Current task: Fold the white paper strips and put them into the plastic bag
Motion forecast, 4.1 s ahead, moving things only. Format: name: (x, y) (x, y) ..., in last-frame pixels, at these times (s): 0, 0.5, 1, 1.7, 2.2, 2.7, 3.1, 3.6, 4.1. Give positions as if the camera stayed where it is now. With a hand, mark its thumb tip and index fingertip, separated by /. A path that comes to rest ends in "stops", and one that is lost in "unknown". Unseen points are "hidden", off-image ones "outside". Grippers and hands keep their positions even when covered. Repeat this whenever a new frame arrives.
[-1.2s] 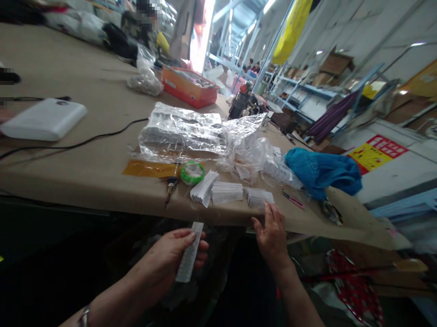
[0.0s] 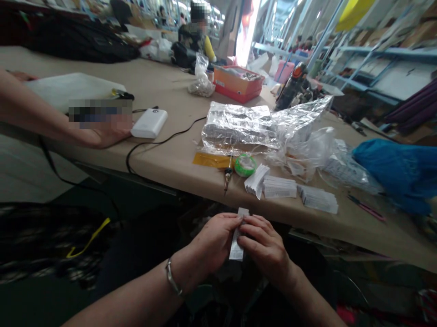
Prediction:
white printed paper strip: (240, 231) (239, 231) (242, 234) (237, 248) (239, 257) (232, 244) (228, 243) (225, 215) (223, 204)
white paper strip: (238, 241) (238, 240) (239, 244) (236, 252) (238, 259) (231, 247) (227, 246) (225, 216) (223, 204)
left hand: (251, 221)/(255, 222) (247, 221)/(253, 220) (248, 222)/(254, 222) (249, 233)/(252, 243) (254, 243)/(253, 261) (247, 230)/(246, 241) (243, 228)/(243, 237) (232, 218)/(233, 229) (221, 201)/(226, 206)
right hand: (246, 242)/(238, 243) (246, 240)/(240, 239) (248, 245)/(243, 237) (244, 225)/(247, 227) (251, 248)/(242, 241) (244, 230)/(240, 212) (240, 227)/(236, 212) (229, 212)/(230, 217) (226, 203)/(227, 206)

